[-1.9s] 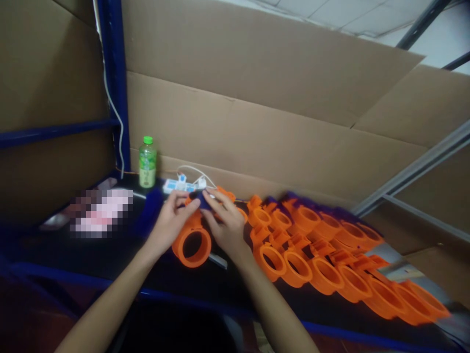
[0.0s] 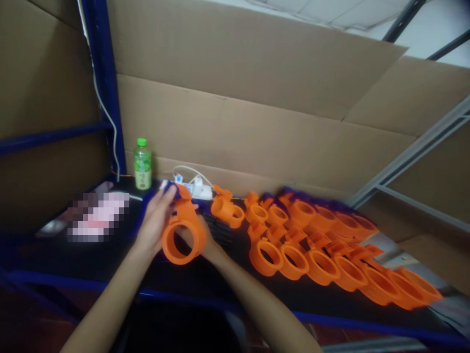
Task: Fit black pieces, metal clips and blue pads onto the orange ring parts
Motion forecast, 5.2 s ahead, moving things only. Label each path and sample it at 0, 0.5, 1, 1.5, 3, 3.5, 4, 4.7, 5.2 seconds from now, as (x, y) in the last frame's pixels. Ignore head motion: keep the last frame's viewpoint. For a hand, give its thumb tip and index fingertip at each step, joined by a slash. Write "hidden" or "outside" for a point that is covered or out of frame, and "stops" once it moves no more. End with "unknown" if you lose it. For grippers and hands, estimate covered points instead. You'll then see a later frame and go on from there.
orange ring part: (183, 233) (185, 218) (190, 220) (190, 218) (189, 220) (189, 222) (191, 221) (191, 221) (221, 203)
blue plastic pad: hidden (204, 190) (195, 200) (195, 199) (194, 200) (194, 202) (193, 214) (193, 212) (213, 177)
left hand: (177, 186)/(183, 187) (172, 186)/(171, 183) (178, 189)/(169, 184) (174, 188)/(167, 183) (178, 189)/(170, 185) (185, 195)/(172, 183) (200, 225)/(191, 187) (202, 218)/(190, 186) (179, 191)/(167, 179)
right hand: (179, 219)/(179, 213) (211, 197)/(207, 190) (205, 204)/(200, 196) (206, 204)/(201, 195) (205, 206)/(200, 198) (202, 209)/(199, 200) (204, 205)/(201, 198) (205, 200)/(198, 195) (217, 213)/(231, 183)

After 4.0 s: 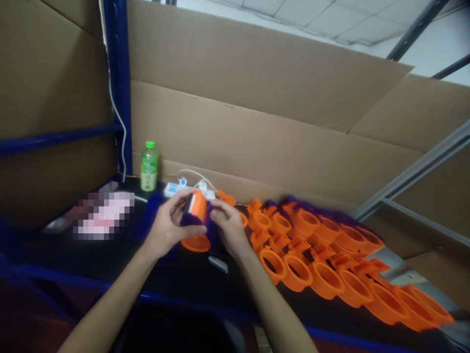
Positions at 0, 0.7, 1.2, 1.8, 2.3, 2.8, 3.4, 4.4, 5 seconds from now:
orange ring part: (196, 225) (196, 225) (225, 208) (262, 208) (263, 207) (264, 207) (268, 211) (268, 211) (265, 206)
blue plastic pad: (198, 218) (198, 216) (218, 182) (260, 195) stops
left hand: (205, 229)/(197, 191) (207, 222)/(196, 190) (185, 194)/(173, 182) (191, 199)/(186, 189) (195, 202)/(192, 192) (194, 201)/(192, 193) (194, 201)/(193, 193) (196, 202)/(195, 194) (198, 203)/(197, 197)
right hand: (209, 210)/(205, 202) (210, 204)/(203, 200) (221, 218)/(236, 188) (256, 209)/(271, 206) (256, 208)/(273, 203) (257, 207)/(274, 200) (225, 211)/(234, 200) (230, 203)/(237, 200) (261, 206)/(273, 198)

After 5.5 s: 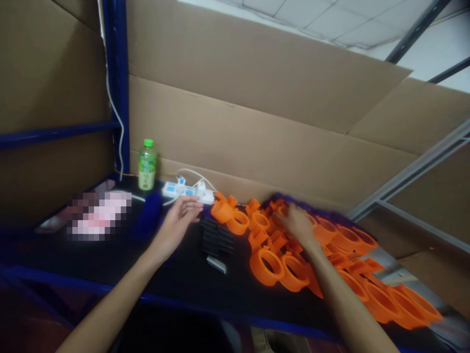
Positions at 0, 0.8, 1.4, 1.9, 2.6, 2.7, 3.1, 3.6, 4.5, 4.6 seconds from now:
orange ring part: (258, 219) (258, 219) (258, 219) (258, 219) (258, 219) (258, 219) (258, 219) (256, 210) (190, 236) (191, 236)
left hand: (200, 206)/(199, 199) (202, 208)/(201, 200) (202, 209)/(202, 201) (203, 210)/(203, 203) (204, 209)/(204, 203) (204, 209)/(204, 203) (204, 209)/(205, 205) (203, 209)/(205, 204) (190, 198)/(195, 208) (189, 197)/(195, 208)
right hand: (275, 211)/(286, 204) (274, 210)/(285, 201) (271, 210)/(285, 203) (251, 214)/(252, 209) (239, 223)/(243, 225) (239, 221)/(242, 223) (241, 216)/(245, 220) (255, 212)/(260, 216) (222, 269)/(219, 260) (223, 268)/(219, 261)

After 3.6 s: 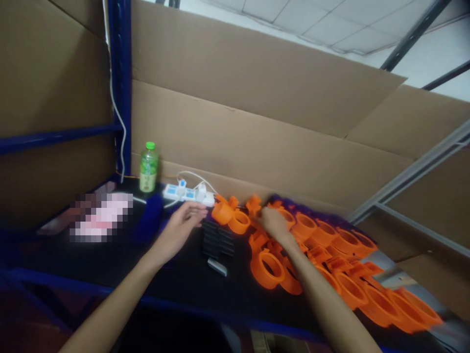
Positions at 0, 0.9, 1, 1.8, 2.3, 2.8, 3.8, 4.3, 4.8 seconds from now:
orange ring part: (256, 213) (195, 238) (197, 237) (199, 243) (198, 242) (196, 244) (201, 247) (202, 254) (203, 258)
thin metal clip: hidden hidden hidden hidden hidden hidden (217, 260) (234, 233) (241, 230)
left hand: (205, 211)/(206, 206) (192, 200)/(196, 210) (191, 199)/(196, 210) (197, 201)/(200, 214) (198, 202)/(203, 212) (201, 203)/(202, 214) (202, 206)/(204, 215) (209, 215)/(209, 219) (219, 230)/(217, 224)
right hand: (256, 215)/(260, 218) (223, 271)/(220, 262) (224, 271)/(219, 264) (225, 267)/(220, 268) (223, 263)/(221, 265) (227, 263)/(222, 266) (226, 259)/(225, 265) (241, 230)/(244, 241) (251, 227)/(253, 237)

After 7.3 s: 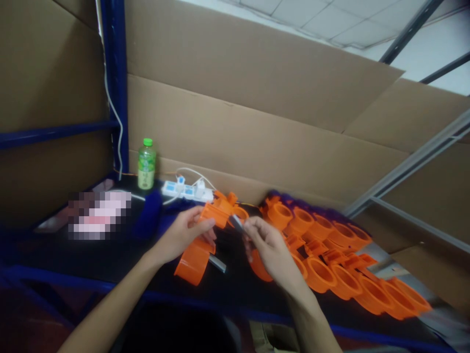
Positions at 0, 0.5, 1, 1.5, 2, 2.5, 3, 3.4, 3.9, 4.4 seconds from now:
orange ring part: (195, 255) (192, 256) (195, 261) (192, 238) (193, 238) (193, 238) (195, 248) (189, 246) (185, 242) (181, 239)
thin metal clip: (237, 224) (235, 221) (221, 214) (198, 191) (198, 191) (201, 192) (207, 201) hidden hidden hidden
black plastic piece: hidden hidden hidden hidden (215, 242) (225, 218) (204, 208) (194, 204) (188, 201) (181, 193)
left hand: (215, 220)/(214, 221) (215, 221)/(215, 223) (220, 226)/(220, 225) (200, 200)/(201, 204) (199, 200)/(198, 199) (202, 202)/(199, 199) (210, 210)/(207, 205) (200, 199)/(199, 199) (195, 195)/(191, 194) (176, 185)/(181, 192)
right hand: (243, 219)/(246, 232) (242, 217)/(247, 229) (230, 210)/(234, 222) (223, 216)/(221, 221) (218, 251)/(216, 246) (229, 225)/(231, 220) (218, 215)/(211, 208) (211, 212)/(202, 201) (208, 222)/(200, 200) (196, 241)/(184, 236)

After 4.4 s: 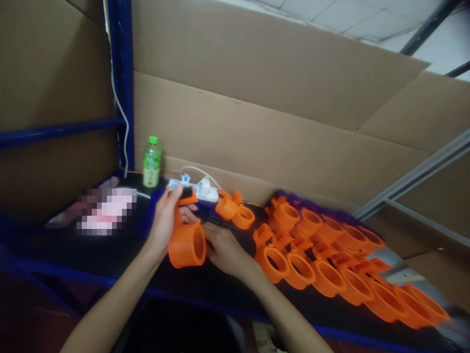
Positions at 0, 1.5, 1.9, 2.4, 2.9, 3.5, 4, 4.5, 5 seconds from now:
orange ring part: (187, 238) (188, 241) (190, 237) (191, 242) (190, 244) (187, 247) (185, 248) (184, 252) (183, 252)
small blue plastic piece: hidden hidden (208, 190) (201, 198) (197, 201) (197, 202) stops
left hand: (182, 184)/(187, 191) (185, 185)/(191, 194) (189, 187)/(186, 193) (193, 191)/(191, 192) (196, 192)/(192, 194) (197, 193)/(194, 195) (196, 193)/(194, 194) (200, 196)/(200, 197) (199, 194)/(203, 197)
right hand: (201, 241)/(189, 235) (199, 208)/(197, 208) (213, 193)/(209, 194) (203, 205)/(201, 193) (204, 209)/(199, 198) (206, 212)/(201, 202) stops

